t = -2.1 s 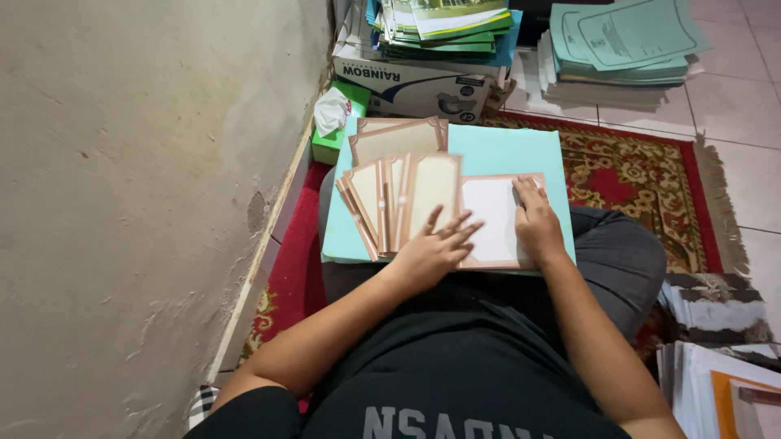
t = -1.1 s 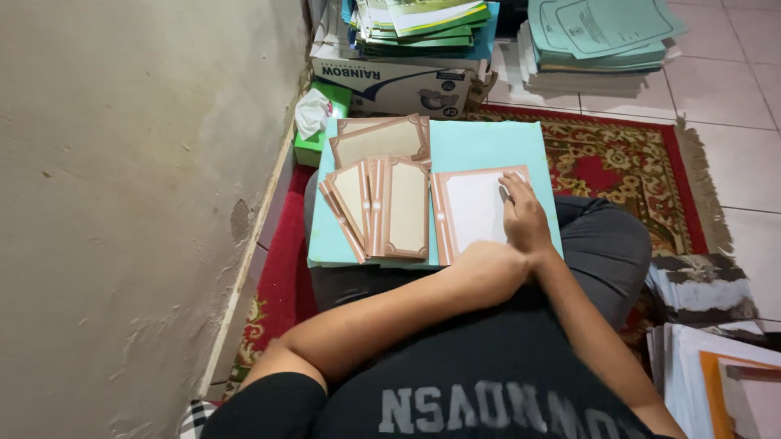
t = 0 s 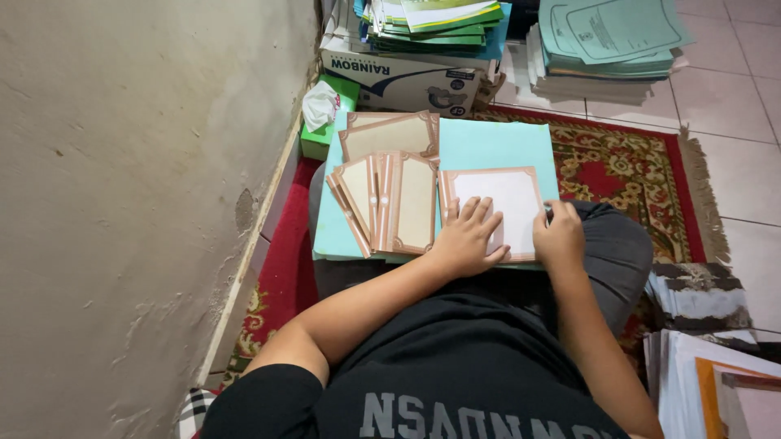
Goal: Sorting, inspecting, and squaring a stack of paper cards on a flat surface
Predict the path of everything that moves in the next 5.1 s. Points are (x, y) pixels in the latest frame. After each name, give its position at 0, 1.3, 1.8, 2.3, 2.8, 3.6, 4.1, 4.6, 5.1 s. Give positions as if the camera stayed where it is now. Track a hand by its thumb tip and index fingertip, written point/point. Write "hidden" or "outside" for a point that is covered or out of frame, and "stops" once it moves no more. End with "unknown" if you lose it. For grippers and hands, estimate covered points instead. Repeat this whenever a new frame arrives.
brown-bordered paper card: (492, 213) (495, 214) (494, 213) (495, 213) (497, 213) (497, 214) (497, 209) (479, 196) (472, 209)
left hand: (506, 250)/(499, 218) (504, 250)/(497, 220) (505, 250)/(497, 220) (504, 251)/(497, 221) (502, 250)/(497, 220) (500, 250)/(498, 214) (506, 258)/(495, 210) (491, 235)/(492, 204) (494, 213)/(494, 187)
right hand: (542, 213)/(544, 205) (544, 225)/(552, 205) (538, 229)/(549, 208) (548, 222)/(548, 211) (553, 224)/(553, 209) (555, 213)/(543, 213) (559, 210)/(530, 201) (513, 235)/(513, 210) (500, 252)/(506, 218)

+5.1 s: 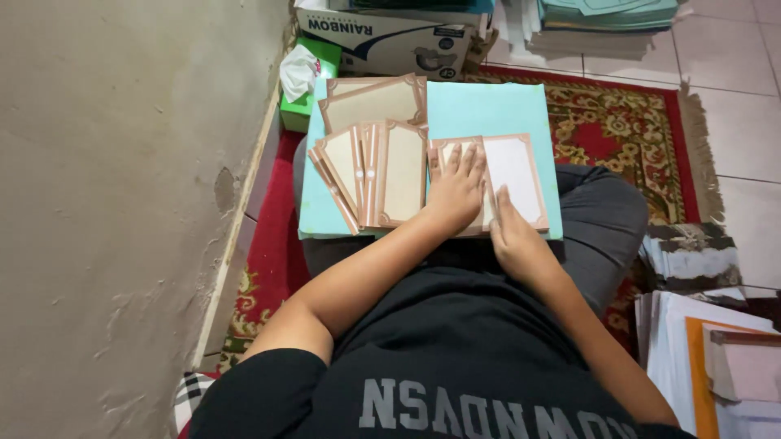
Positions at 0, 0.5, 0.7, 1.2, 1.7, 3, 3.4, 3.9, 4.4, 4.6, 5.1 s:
brown-bordered paper card: (460, 180) (466, 186) (462, 179) (463, 176) (469, 182) (476, 186) (467, 185) (466, 173) (466, 173) (464, 164) (476, 183)
left hand: (484, 183)/(483, 156) (542, 236)/(557, 203) (521, 192)/(523, 151) (517, 188)/(517, 154) (479, 198)/(470, 163) (475, 199)/(470, 163) (482, 193)/(472, 160) (528, 188)/(537, 161) (547, 232)/(567, 183) (517, 195)/(524, 164) (470, 195)/(473, 185)
right hand: (489, 224)/(495, 188) (514, 188)/(507, 150) (530, 202)/(500, 167) (580, 206)/(533, 173) (473, 168)/(469, 140) (474, 167)/(473, 140) (490, 200)/(503, 168) (478, 202)/(500, 176) (540, 188)/(495, 179) (554, 196)/(504, 195) (505, 193)/(508, 181)

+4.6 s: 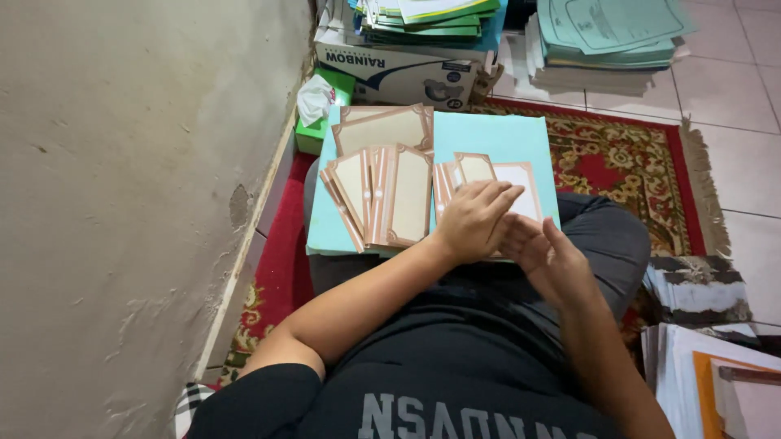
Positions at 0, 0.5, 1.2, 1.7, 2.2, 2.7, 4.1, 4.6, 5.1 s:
brown-bordered paper card: (466, 187) (478, 206) (430, 230) (400, 213) (396, 212) (395, 212) (389, 212) stops
left hand: (516, 217)/(523, 188) (472, 217)/(475, 207) (453, 170)/(460, 138) (415, 201)/(420, 194) (409, 196)/(416, 194) (415, 199)/(418, 196) (465, 192)/(467, 192) (457, 186)/(457, 196) (458, 187)/(459, 195)
right hand: (551, 219)/(504, 217) (506, 217)/(509, 205) (452, 206)/(451, 218) (429, 215)/(437, 218) (420, 221)/(422, 218) (425, 237)/(421, 219) (451, 227)/(467, 225) (457, 222)/(466, 226) (456, 220)/(466, 227)

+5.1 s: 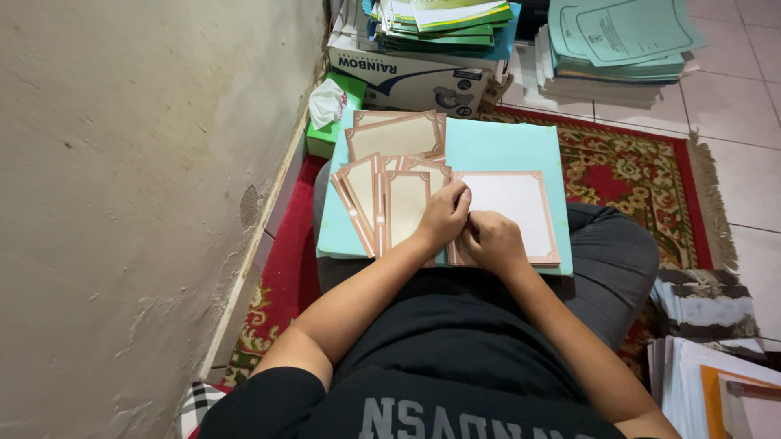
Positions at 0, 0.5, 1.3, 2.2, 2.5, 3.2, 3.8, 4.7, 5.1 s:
left hand: (468, 192)/(468, 200) (492, 232)/(486, 237) (485, 234)/(464, 203) (518, 239)/(523, 221) (517, 236)/(524, 219) (484, 284)/(470, 287) (476, 247)/(474, 248) (526, 182)/(517, 154) (513, 241)/(523, 213)
right hand: (464, 225)/(474, 233) (601, 231)/(610, 235) (549, 226)/(562, 216) (555, 232)/(570, 219) (560, 232)/(568, 223) (571, 243)/(573, 235) (530, 205)/(540, 190) (550, 249)/(524, 198) (547, 238)/(581, 220)

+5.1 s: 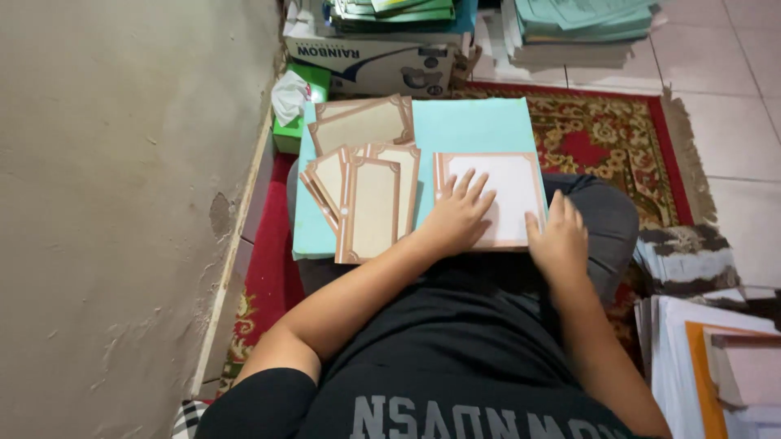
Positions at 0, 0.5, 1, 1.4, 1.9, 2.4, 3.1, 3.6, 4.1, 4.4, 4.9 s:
brown-bordered paper card: (489, 200) (489, 197) (490, 195) (488, 193) (480, 185) (465, 197) (468, 202) (466, 205) (465, 203) (467, 204) (462, 199)
left hand: (492, 221)/(499, 191) (485, 218)/(494, 200) (493, 228)/(492, 208) (496, 241)/(493, 204) (476, 228)/(492, 198) (490, 203)/(495, 172) (486, 193)/(486, 162) (485, 196)/(485, 164) (485, 195)/(484, 165) (482, 194)/(484, 164) (492, 213)/(501, 189)
right hand: (526, 214)/(558, 191) (528, 220)/(548, 198) (557, 200)/(534, 198) (538, 204)/(515, 208) (482, 226)/(478, 212) (485, 263)/(483, 238) (500, 210)/(487, 177) (500, 219)/(487, 185) (499, 211)/(491, 175) (494, 190)/(490, 160) (507, 245)/(497, 212)

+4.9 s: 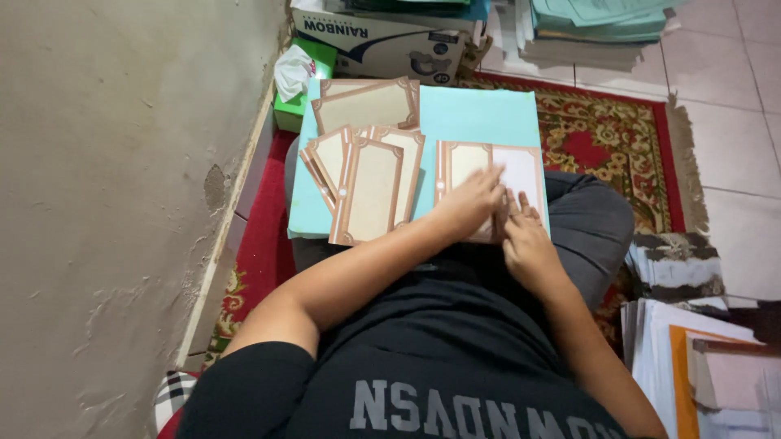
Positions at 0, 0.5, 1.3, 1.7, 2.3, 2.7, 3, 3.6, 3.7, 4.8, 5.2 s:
brown-bordered paper card: (465, 187) (454, 176) (347, 161) (327, 163) stops
brown-bordered paper card: (519, 178) (519, 178) (519, 178) (519, 178) (519, 178) (519, 178) (481, 197) (465, 200) (468, 201) (483, 191) (496, 183)
left hand: (494, 201)/(506, 178) (481, 227)/(501, 209) (397, 215)/(405, 199) (404, 238)/(416, 225) (520, 262)/(539, 244) (498, 213)/(497, 205) (494, 213)/(494, 207) (477, 192)/(471, 166) (479, 198)/(474, 177) (486, 214)/(485, 189) (491, 225)/(491, 193)
right hand: (507, 235)/(499, 201) (569, 230)/(583, 215) (562, 233)/(582, 223) (558, 237)/(581, 223) (524, 225)/(547, 216) (524, 216)/(545, 210) (548, 209)/(554, 201) (535, 211)/(546, 204) (534, 211)/(547, 203) (542, 210)/(547, 187) (562, 196)/(540, 191)

